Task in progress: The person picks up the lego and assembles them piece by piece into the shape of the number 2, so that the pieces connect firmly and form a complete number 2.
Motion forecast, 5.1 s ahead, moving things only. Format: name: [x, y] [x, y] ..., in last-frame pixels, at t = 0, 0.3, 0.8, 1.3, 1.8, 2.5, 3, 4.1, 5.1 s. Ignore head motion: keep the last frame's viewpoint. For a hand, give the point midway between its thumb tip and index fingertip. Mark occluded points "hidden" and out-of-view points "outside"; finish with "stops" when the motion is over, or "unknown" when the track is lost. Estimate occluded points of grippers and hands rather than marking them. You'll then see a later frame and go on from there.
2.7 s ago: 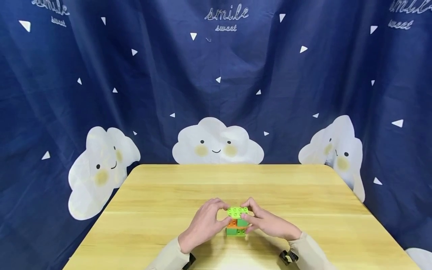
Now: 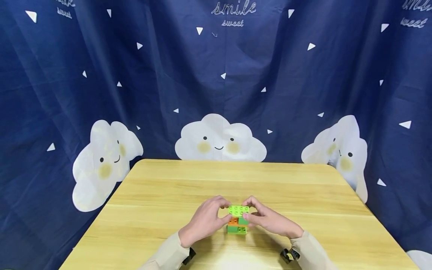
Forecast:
right hand: [242, 213] [244, 211] [252, 215] [249, 218] [247, 217] [246, 213] [245, 210] [243, 215] [242, 213]

